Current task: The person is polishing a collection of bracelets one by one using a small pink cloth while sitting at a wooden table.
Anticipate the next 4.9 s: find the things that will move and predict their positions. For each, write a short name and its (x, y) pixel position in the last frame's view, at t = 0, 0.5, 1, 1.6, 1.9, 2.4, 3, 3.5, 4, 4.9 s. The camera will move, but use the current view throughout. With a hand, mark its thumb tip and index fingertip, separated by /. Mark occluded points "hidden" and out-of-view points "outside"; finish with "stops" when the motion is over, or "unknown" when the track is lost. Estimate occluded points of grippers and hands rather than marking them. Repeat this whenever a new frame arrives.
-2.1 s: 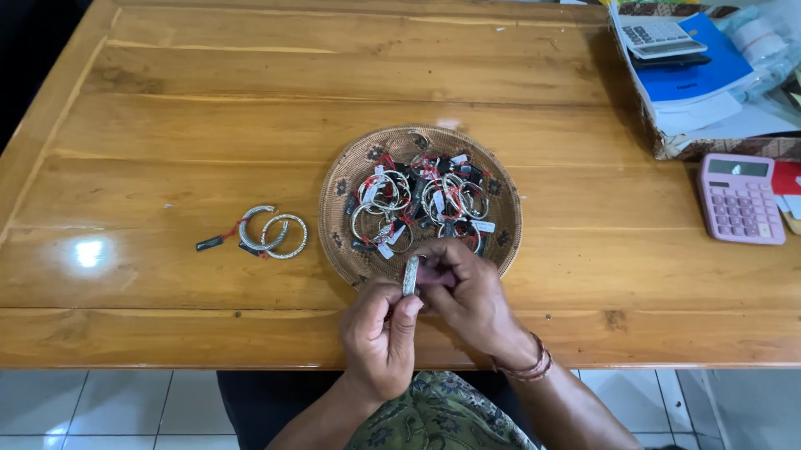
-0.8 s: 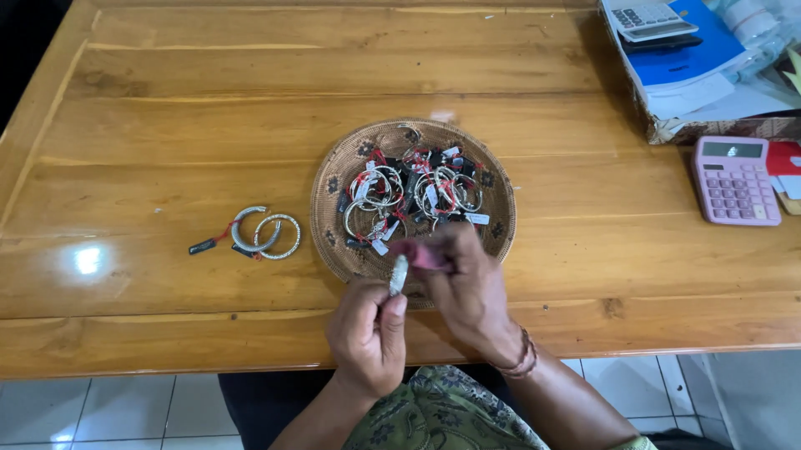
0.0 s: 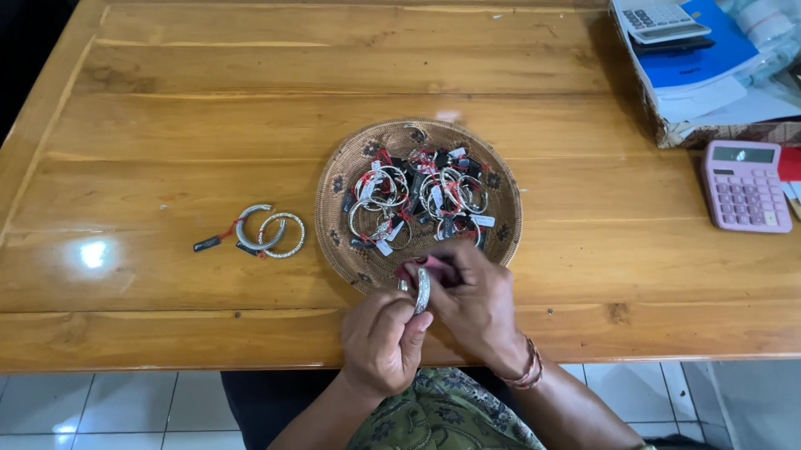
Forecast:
wide silver cuff bracelet: (422, 290) (433, 295) (448, 313) (428, 296) (443, 289) (444, 289) (431, 276) (422, 276) (397, 275) (460, 318)
small pink cloth: (428, 266) (414, 270) (436, 283) (453, 278) (424, 265) (423, 261) (414, 253) (433, 257) (424, 271) (448, 285)
left hand: (423, 321)/(411, 316) (432, 326)/(420, 314) (449, 345)/(437, 323) (422, 332)/(425, 320) (431, 318)/(432, 310) (436, 320)/(435, 314) (426, 306)/(422, 305) (421, 304)/(423, 297) (396, 305)/(404, 302) (439, 336)/(444, 329)
right hand: (413, 271)/(428, 260) (409, 288)/(421, 250) (429, 287)/(426, 270) (433, 275)/(439, 268) (422, 272)/(415, 267) (417, 267)/(408, 261) (428, 253)/(438, 263) (418, 253)/(416, 268) (409, 290)/(401, 261) (426, 286)/(431, 291)

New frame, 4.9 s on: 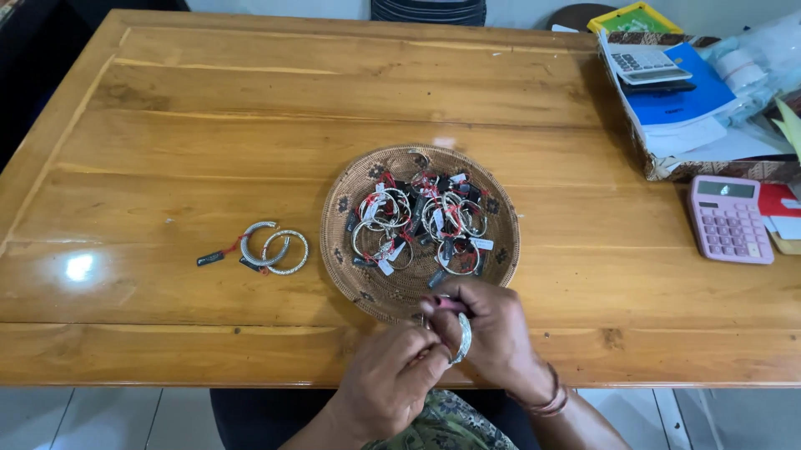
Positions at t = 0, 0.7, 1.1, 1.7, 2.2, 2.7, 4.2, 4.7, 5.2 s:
wide silver cuff bracelet: (462, 337) (395, 254) (417, 218) (424, 207) (426, 212) (421, 212) (403, 203) stops
small pink cloth: (449, 305) (448, 262) (432, 240) (443, 218) hidden hidden hidden hidden hidden
left hand: (441, 355)/(446, 348) (392, 278)/(392, 281) (411, 239)/(406, 244) (418, 230)/(417, 228) (419, 236)/(415, 234) (412, 237)/(408, 232) (387, 226)/(390, 220) (399, 224)/(406, 217) (398, 226)/(405, 218)
right hand: (428, 305)/(432, 311) (455, 248)/(442, 245) (411, 233)/(419, 207) (433, 210)/(431, 204) (438, 214)/(430, 220) (429, 227)/(424, 234) (403, 237)/(403, 233) (419, 228)/(415, 225) (412, 238)/(402, 233)

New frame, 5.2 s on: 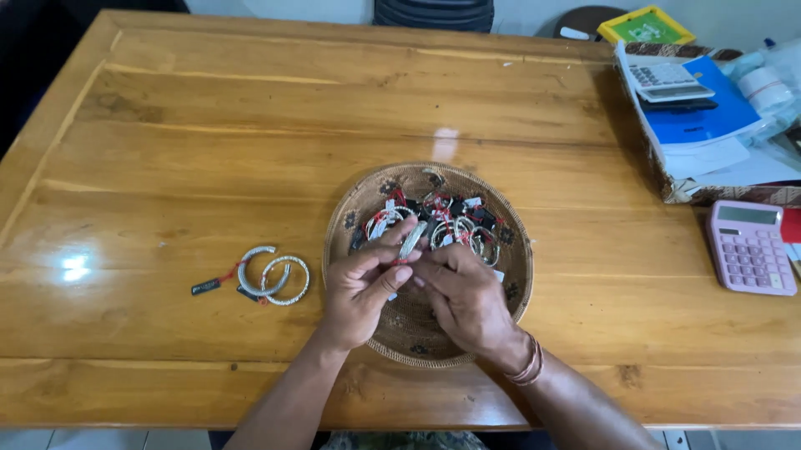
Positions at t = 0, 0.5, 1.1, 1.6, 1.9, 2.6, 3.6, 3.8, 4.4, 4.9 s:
wide silver cuff bracelet: (412, 241) (418, 243) (419, 248) (421, 246) (422, 242) (433, 260) (427, 264) (452, 262) (455, 261) (466, 261)
small pink cloth: hidden hidden hidden hidden (437, 292) (469, 273) (438, 296) (444, 292) (436, 283) (446, 265)
left hand: (408, 269)/(416, 260) (417, 273)/(419, 275) (420, 278)/(422, 279) (423, 277)/(426, 276) (413, 267)/(424, 250) (414, 259)/(429, 251) (428, 267)/(444, 287) (434, 278)/(444, 296) (435, 284)/(445, 291) (446, 289)/(451, 287)
right hand: (422, 277)/(412, 271) (430, 262)/(419, 256) (428, 269)/(419, 267) (437, 262)/(428, 257) (438, 277)/(422, 271) (441, 257)/(445, 255) (431, 276)/(433, 249) (440, 260)/(435, 258) (432, 268)/(422, 271) (448, 243)/(435, 264)

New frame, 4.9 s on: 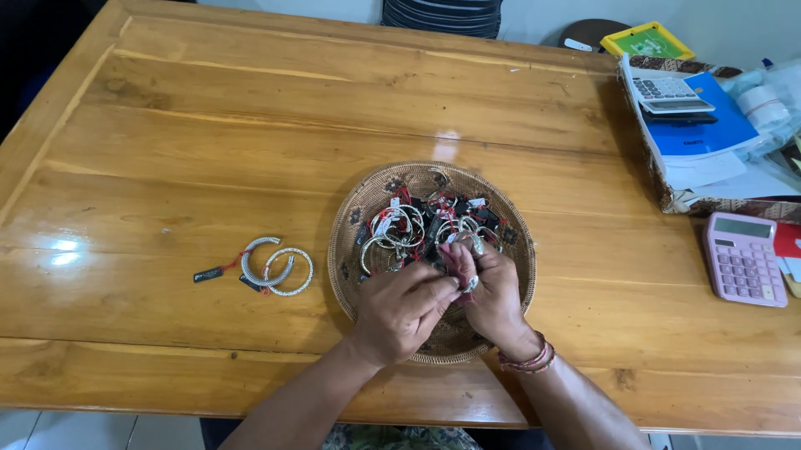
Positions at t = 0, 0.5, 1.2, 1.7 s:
left hand: (455, 286)/(460, 285) (451, 290)/(463, 294) (470, 303)/(454, 289) (464, 303)/(456, 292)
right hand: (455, 242)/(442, 262) (451, 250)/(437, 263) (442, 266)/(435, 263) (453, 255)/(447, 269)

